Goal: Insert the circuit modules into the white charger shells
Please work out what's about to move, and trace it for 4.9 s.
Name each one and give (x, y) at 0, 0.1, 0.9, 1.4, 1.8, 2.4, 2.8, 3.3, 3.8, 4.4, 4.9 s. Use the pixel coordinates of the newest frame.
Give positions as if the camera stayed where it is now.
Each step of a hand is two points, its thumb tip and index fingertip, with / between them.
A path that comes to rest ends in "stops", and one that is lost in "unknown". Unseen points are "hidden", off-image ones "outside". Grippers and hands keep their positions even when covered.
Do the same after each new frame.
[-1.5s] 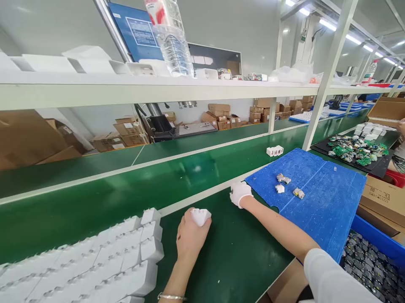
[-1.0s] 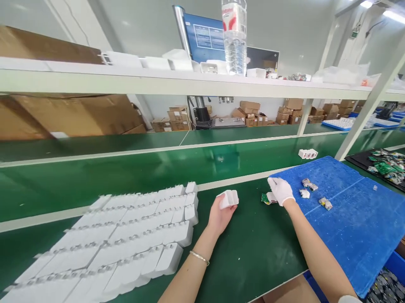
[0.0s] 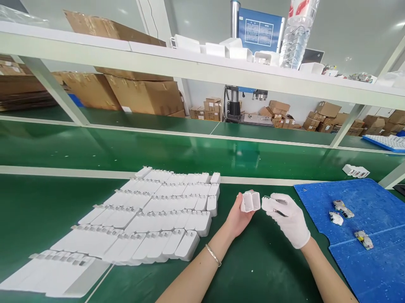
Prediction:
pair of white charger shells: (251, 201) (250, 203) (249, 206) (255, 205) (253, 204) (252, 206) (253, 209) (256, 209) (258, 208) (253, 206) (254, 207)
circuit module with white pad: (268, 204) (264, 207) (260, 207) (265, 205) (265, 206) (262, 207) (262, 208) (262, 209) (264, 208) (258, 206) hidden
green circuit module with white pad: (289, 211) (289, 211) (289, 211) (289, 211) (289, 211) (289, 211) (289, 211) (289, 211) (289, 211) (287, 207) (270, 207)
left hand: (241, 192)/(251, 191) (241, 192)/(252, 192) (244, 193)/(257, 194) (247, 192)/(261, 197) (247, 193)/(258, 197) (249, 195)/(257, 197) (250, 201)/(255, 196) (249, 196)/(261, 200) (250, 196)/(259, 199) (248, 195)/(254, 200) (249, 195)/(257, 200)
right hand: (270, 210)/(266, 203) (268, 213)/(263, 204) (266, 212)/(259, 203) (267, 213)/(265, 199) (267, 213)/(267, 202) (266, 211)/(260, 205) (266, 212)/(257, 211) (265, 207)/(258, 194) (279, 201)/(275, 196) (283, 203)/(287, 198) (268, 217)/(271, 202)

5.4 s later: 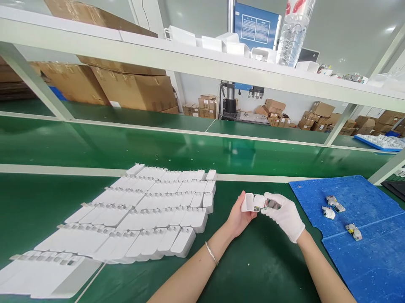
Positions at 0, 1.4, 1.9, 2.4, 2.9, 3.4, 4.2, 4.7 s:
green circuit module with white pad: (263, 202) (255, 209) (255, 208) (255, 209) (256, 208) (258, 210) (258, 207) (256, 206)
left hand: (245, 191)/(253, 197) (250, 195)/(254, 194) (248, 195)/(254, 195) (250, 195)/(256, 196) (251, 196)/(256, 197) (252, 196)/(258, 199) (252, 194)/(259, 203) (250, 193)/(258, 201)
right hand: (263, 210)/(263, 196) (258, 214)/(251, 202) (259, 214)/(253, 208) (259, 214)/(251, 206) (260, 214)/(253, 206) (258, 214)/(253, 204) (263, 211)/(259, 199) (261, 212)/(259, 198)

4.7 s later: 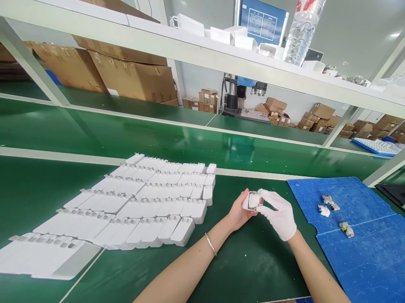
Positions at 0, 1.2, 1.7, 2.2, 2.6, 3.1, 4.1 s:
pair of white charger shells: (249, 202) (249, 200) (252, 199) (255, 206) (257, 212) (254, 207) (249, 201)
green circuit module with white pad: (255, 200) (255, 200) (262, 198) (259, 205) (260, 208) (250, 205) (247, 200)
left hand: (249, 188)/(257, 196) (248, 190)/(255, 191) (251, 192)/(253, 190) (250, 192)/(258, 192) (253, 196)/(262, 200) (250, 191)/(260, 200) (245, 188)/(252, 197)
right hand: (259, 206)/(258, 193) (259, 206)/(256, 192) (261, 196)/(260, 189) (264, 205)/(256, 185) (262, 213)/(253, 203) (266, 200)/(259, 191) (250, 210)/(245, 206)

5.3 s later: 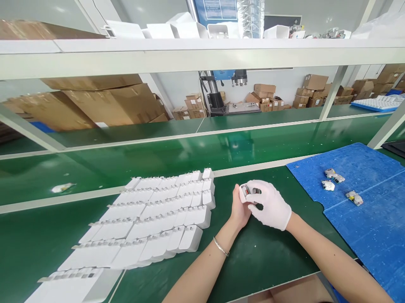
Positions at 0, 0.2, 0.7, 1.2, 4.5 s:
pair of white charger shells: (246, 194) (247, 192) (250, 195) (248, 195) (326, 177)
left hand: (239, 183)/(252, 187) (239, 183)/(251, 188) (240, 185)/(253, 187) (239, 184)/(252, 190) (233, 249)/(251, 233)
right hand: (253, 202)/(246, 202) (253, 205)/(243, 202) (259, 197)/(253, 186) (253, 201)/(248, 192) unknown

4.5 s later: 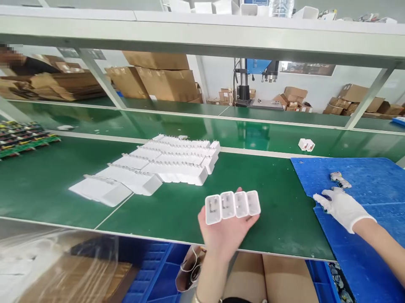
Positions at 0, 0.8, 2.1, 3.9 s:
row of four white charger shells: (232, 206) (240, 216) (241, 219) (240, 214)
white-topped circuit module: hidden (325, 227) (266, 221) (259, 215)
left hand: (207, 201)/(229, 196) (222, 206)/(232, 208) (220, 214)/(244, 203) (222, 205)/(236, 205)

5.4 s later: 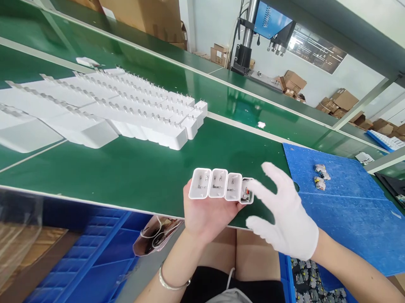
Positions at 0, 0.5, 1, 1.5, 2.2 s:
grey and yellow circuit module: (320, 183) (320, 183) (315, 180) (312, 178) (246, 196)
left hand: (206, 173)/(215, 185) (205, 175)/(212, 186) (206, 175)/(208, 190) (211, 174)/(214, 184) (204, 180)/(222, 182)
right hand: (251, 220)/(249, 186) (250, 207)/(245, 188) (299, 177)/(295, 173) (307, 180)/(312, 176) (258, 204)/(250, 188)

